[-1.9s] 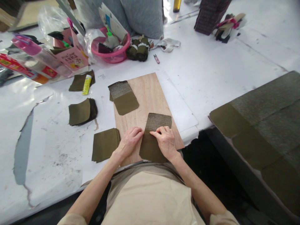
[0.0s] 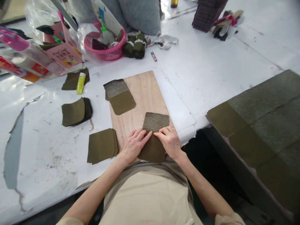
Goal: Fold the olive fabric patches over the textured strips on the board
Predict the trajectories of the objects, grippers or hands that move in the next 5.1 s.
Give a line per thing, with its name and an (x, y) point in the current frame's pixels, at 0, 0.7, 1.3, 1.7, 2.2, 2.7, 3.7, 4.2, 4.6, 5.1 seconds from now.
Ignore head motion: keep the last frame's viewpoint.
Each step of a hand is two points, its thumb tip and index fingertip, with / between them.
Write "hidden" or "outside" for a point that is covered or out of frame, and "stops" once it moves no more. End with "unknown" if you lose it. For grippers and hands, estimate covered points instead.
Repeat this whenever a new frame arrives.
left hand: (145, 140)/(151, 132) (147, 141)/(154, 133) (149, 140)/(155, 133) (149, 140)/(157, 133) (150, 141)/(159, 134) (153, 141)/(161, 135) (154, 141)/(163, 135) (153, 141)/(161, 135) (142, 138)/(146, 132) (147, 138)/(150, 133)
right hand: (157, 136)/(154, 134) (160, 136)/(158, 133) (161, 137)/(159, 134) (163, 137)/(159, 135) (164, 137)/(161, 135) (166, 137)/(163, 135) (171, 140)/(165, 136) (170, 141)/(164, 137) (174, 141)/(169, 138) (160, 137)/(161, 137)

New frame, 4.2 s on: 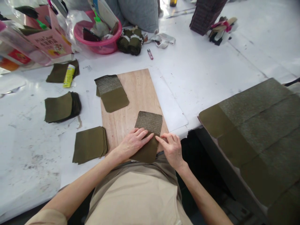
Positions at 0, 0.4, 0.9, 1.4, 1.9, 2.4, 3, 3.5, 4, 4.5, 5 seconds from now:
olive fabric patch: (146, 149) (144, 146) (144, 147) (143, 151) (104, 141) (97, 141) (93, 142) (89, 144) stops
left hand: (145, 141)/(153, 134) (133, 137)/(138, 131) (139, 137)/(142, 132) (145, 139)/(146, 138) (84, 140)/(88, 139) (75, 147)/(76, 140) (76, 146)/(76, 142) (137, 137)/(140, 135) (138, 133)/(142, 128) (140, 133)/(139, 134) (139, 132)/(139, 133)
right hand: (161, 141)/(155, 137) (166, 141)/(161, 138) (152, 136)/(153, 137) (151, 140)/(152, 138) (150, 142)/(152, 135) (151, 139)/(151, 134) (151, 139)/(149, 136) (149, 135)/(149, 132) (148, 136)/(146, 137) (155, 136)/(157, 132) (146, 134)/(145, 132)

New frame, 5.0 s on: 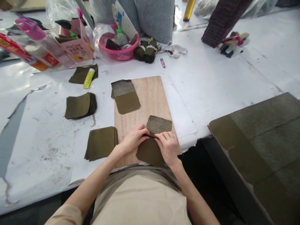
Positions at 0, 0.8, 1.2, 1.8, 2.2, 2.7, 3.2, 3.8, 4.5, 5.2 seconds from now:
left hand: (149, 136)/(148, 137) (144, 135)/(148, 134) (143, 135)/(148, 134) (145, 137)/(149, 134) (145, 138)/(149, 134) (144, 141)/(151, 135) (146, 142)/(152, 135) (148, 142)/(155, 135) (149, 143)/(157, 136) (150, 143)/(160, 137)
right hand: (155, 139)/(155, 136) (158, 138)/(153, 135) (157, 138)/(153, 135) (157, 138)/(152, 134) (157, 138)/(152, 135) (156, 139)/(153, 135) (159, 138)/(157, 136) (161, 139)/(158, 136) (163, 141)/(160, 138) (167, 141)/(163, 138)

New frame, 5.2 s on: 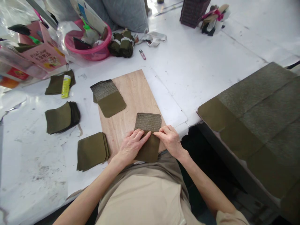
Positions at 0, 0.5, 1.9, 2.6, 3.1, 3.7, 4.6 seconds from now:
olive fabric patch: (148, 148) (149, 148) (150, 149) (146, 146) (145, 146) (149, 151) (103, 144)
left hand: (142, 141)/(150, 132) (145, 141)/(153, 133) (149, 140)/(157, 134) (135, 139)/(138, 132) (134, 138)/(134, 138) (147, 138)/(145, 138) (80, 146)/(86, 144)
right hand: (158, 135)/(153, 133) (159, 136)/(156, 134) (167, 136)/(160, 134) (165, 137)/(159, 135) (152, 136)/(152, 135) (152, 138)/(154, 135) (150, 136)/(154, 133)

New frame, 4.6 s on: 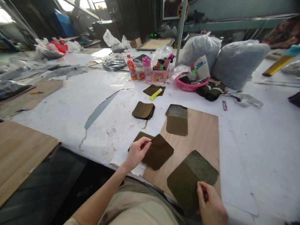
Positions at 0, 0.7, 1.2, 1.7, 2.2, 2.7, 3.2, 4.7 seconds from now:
olive fabric patch: (157, 152) (147, 147) (148, 147) (142, 146) stops
olive fabric patch: (184, 187) (184, 187) (183, 186) (180, 194) (179, 195) (177, 195) (177, 195) (178, 191)
left hand: (151, 143)/(151, 143) (139, 141)/(140, 136) (150, 149)/(153, 146) (174, 183)/(178, 181) (174, 183)/(178, 180) (177, 176)/(182, 173) (183, 175)/(179, 174) (180, 173)/(177, 166)
right hand: (200, 187)/(200, 184) (199, 185)/(199, 183) (199, 185)/(196, 180) (191, 188)/(189, 185) (188, 181)/(189, 180) (188, 182)/(187, 185) (189, 183)/(189, 181) (187, 179)/(187, 179)

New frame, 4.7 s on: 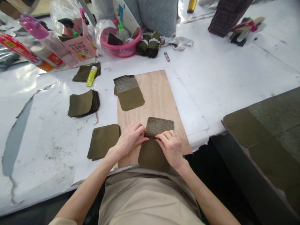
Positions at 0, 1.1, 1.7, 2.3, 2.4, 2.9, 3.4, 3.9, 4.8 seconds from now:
left hand: (149, 138)/(145, 134) (144, 136)/(149, 137) (143, 137)/(149, 137) stops
right hand: (156, 139)/(157, 139) (159, 138)/(154, 136) (159, 139)/(153, 137) stops

